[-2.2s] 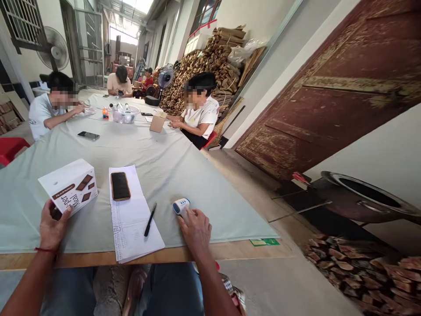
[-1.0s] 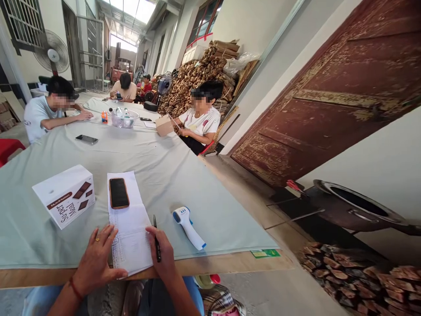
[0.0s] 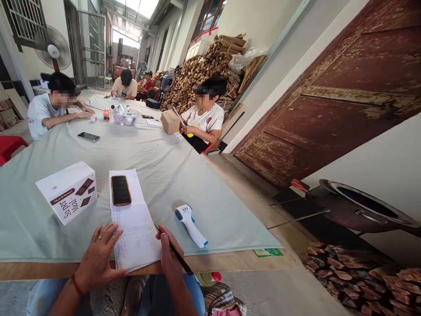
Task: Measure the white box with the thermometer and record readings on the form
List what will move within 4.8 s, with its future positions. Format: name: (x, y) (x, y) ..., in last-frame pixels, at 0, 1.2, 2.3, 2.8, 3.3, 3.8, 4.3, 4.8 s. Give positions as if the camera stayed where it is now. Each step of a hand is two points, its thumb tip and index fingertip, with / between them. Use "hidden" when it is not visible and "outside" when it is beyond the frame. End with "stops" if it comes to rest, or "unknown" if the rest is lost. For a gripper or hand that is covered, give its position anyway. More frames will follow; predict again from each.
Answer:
black pen: (175, 251) (152, 260) (153, 265) (165, 270) (163, 273) stops
left hand: (124, 270)/(123, 232) (123, 271)/(124, 239) (124, 272)/(124, 243) (128, 259)/(129, 247) stops
right hand: (163, 234)/(157, 229) (135, 252)/(131, 251) (137, 253)/(133, 254) (143, 258)/(142, 264) (140, 262)/(139, 268) stops

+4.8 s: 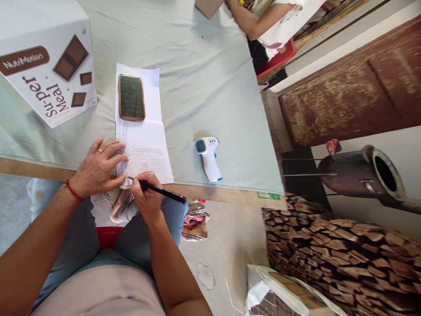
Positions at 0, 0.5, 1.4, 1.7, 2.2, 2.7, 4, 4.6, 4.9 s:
white Super Meal box: (48, 61) (48, 61) (48, 61) (48, 61) (48, 61) (48, 61) (58, 91) (63, 93) (63, 94)
white and blue infrared thermometer: (209, 157) (209, 157) (209, 157) (209, 157) (209, 157) (209, 157) (123, 153) (91, 142) (91, 144)
black pen: (157, 189) (159, 188) (158, 190) (159, 190) (162, 190) (166, 193) (157, 151) stops
left hand: (124, 174)/(127, 163) (123, 173)/(127, 163) (123, 173)/(127, 162) (123, 173)/(127, 162) (123, 173)/(127, 162) (123, 174)/(127, 163) (55, 111)/(47, 104) (54, 111)/(53, 105) (54, 111)/(53, 106)
right hand: (136, 180)/(136, 185) (137, 180)/(137, 185) (139, 179)/(137, 185) (139, 179)/(138, 185) (141, 180)/(140, 184) (146, 180)/(144, 182) (120, 163)/(121, 169) (85, 154)/(87, 156) (85, 155)/(87, 153)

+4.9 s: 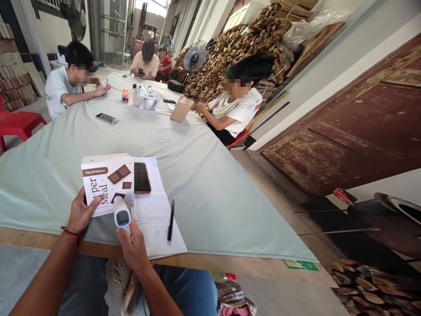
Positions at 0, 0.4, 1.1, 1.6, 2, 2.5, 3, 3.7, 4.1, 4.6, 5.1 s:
white Super Meal box: (108, 183) (108, 184) (83, 168) (94, 175) stops
white and blue infrared thermometer: (122, 217) (122, 216) (180, 216) (206, 216) (206, 212) (216, 226) stops
black pen: (171, 220) (171, 220) (171, 220) (171, 220) (171, 220) (176, 220) (197, 260) (167, 255) (175, 258) (187, 263) (188, 270)
left hand: (102, 195)/(96, 187) (102, 196)/(95, 186) (88, 189)/(69, 180) (101, 201)/(71, 185) (135, 229)/(134, 217) (137, 238)/(136, 222) (141, 245)/(139, 228) (150, 271)/(140, 238) (146, 264)/(140, 240) (146, 261)/(140, 230) (144, 247)/(145, 229)
right hand: (118, 226)/(116, 223) (118, 226)/(116, 225) (172, 226)/(165, 225) (203, 222)/(206, 218) (201, 218)/(208, 211) (178, 213)/(174, 201) (186, 240)/(173, 228) (162, 242)/(163, 240) unknown

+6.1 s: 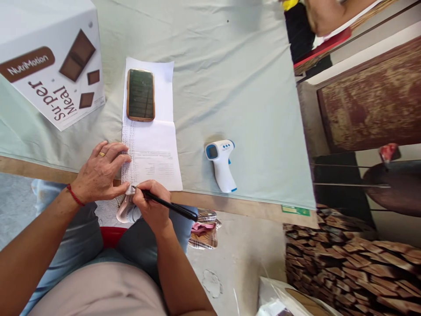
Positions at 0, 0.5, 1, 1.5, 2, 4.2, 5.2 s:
white Super Meal box: (54, 61) (54, 61) (54, 61) (54, 61) (54, 61) (20, 50) (52, 108)
white and blue infrared thermometer: (222, 164) (222, 164) (222, 164) (222, 164) (222, 164) (212, 150) (49, 104)
black pen: (165, 203) (166, 202) (169, 203) (167, 202) (168, 203) (175, 138) (175, 138)
left hand: (126, 181)/(130, 164) (126, 181)/(130, 164) (126, 181)/(129, 163) (126, 181)/(129, 164) (126, 180)/(130, 163) (60, 108)/(13, 81) (45, 133)/(54, 126)
right hand: (139, 189)/(136, 194) (140, 188)/(137, 193) (142, 188)/(139, 192) (142, 187)/(139, 191) (143, 187)/(140, 191) (203, 158)/(214, 152) (65, 142)/(71, 140)

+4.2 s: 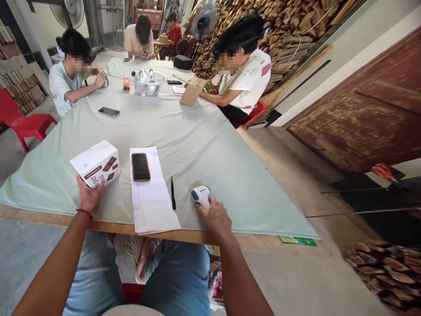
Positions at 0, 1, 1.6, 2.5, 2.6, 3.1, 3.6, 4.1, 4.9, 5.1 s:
white Super Meal box: (97, 164) (110, 186) (109, 186) (90, 161) (91, 159) (98, 160) stops
white and blue infrared thermometer: (203, 197) (119, 190) (119, 191) (173, 218) (180, 220) (200, 201) (207, 205) stops
black pen: (173, 193) (173, 193) (173, 193) (173, 193) (173, 193) (173, 193) (171, 189) (178, 198) (168, 238) (172, 240)
left hand: (107, 182)/(87, 172) (103, 197)/(102, 191) (103, 197)/(102, 191) (95, 181)/(81, 176) (97, 176)/(82, 172) (123, 208)/(121, 201) (129, 213)/(129, 206) (129, 214)/(131, 206) (142, 227)/(142, 209) (143, 228)/(142, 209)
right hand: (200, 204)/(208, 199) (117, 201)/(116, 200) (117, 202)/(117, 199) (164, 227)/(163, 213) (171, 229)/(168, 216) (195, 210)/(201, 203) (168, 194)/(173, 187) (179, 206)/(171, 196) (157, 231)/(157, 229) (158, 231)/(156, 230)

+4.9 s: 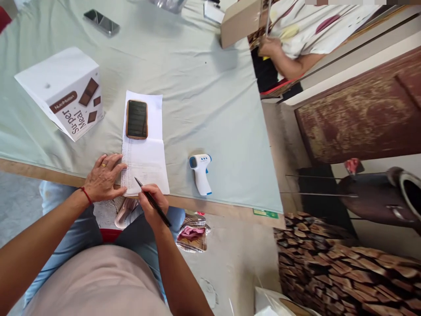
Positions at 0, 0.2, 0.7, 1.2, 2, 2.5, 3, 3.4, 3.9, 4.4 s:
black pen: (153, 202) (157, 204) (156, 206) (154, 208) (154, 207) (156, 207) (156, 207) (155, 208) (163, 177) (154, 154)
left hand: (124, 187)/(126, 168) (125, 188)/(127, 168) (127, 188)/(128, 169) (127, 188)/(128, 169) (127, 188)/(128, 168) (127, 188)/(128, 169) (127, 188)/(128, 168) (127, 188)/(128, 169) (124, 186)/(127, 168) (75, 134)/(41, 117)
right hand: (140, 194)/(140, 191) (141, 193)/(139, 192) (138, 195)/(138, 197) (138, 195)/(137, 198) (140, 196)/(139, 197) (141, 195)/(140, 197) (140, 195)/(140, 197) (141, 195)/(142, 197) (165, 166)/(158, 157) (186, 174)/(202, 170)

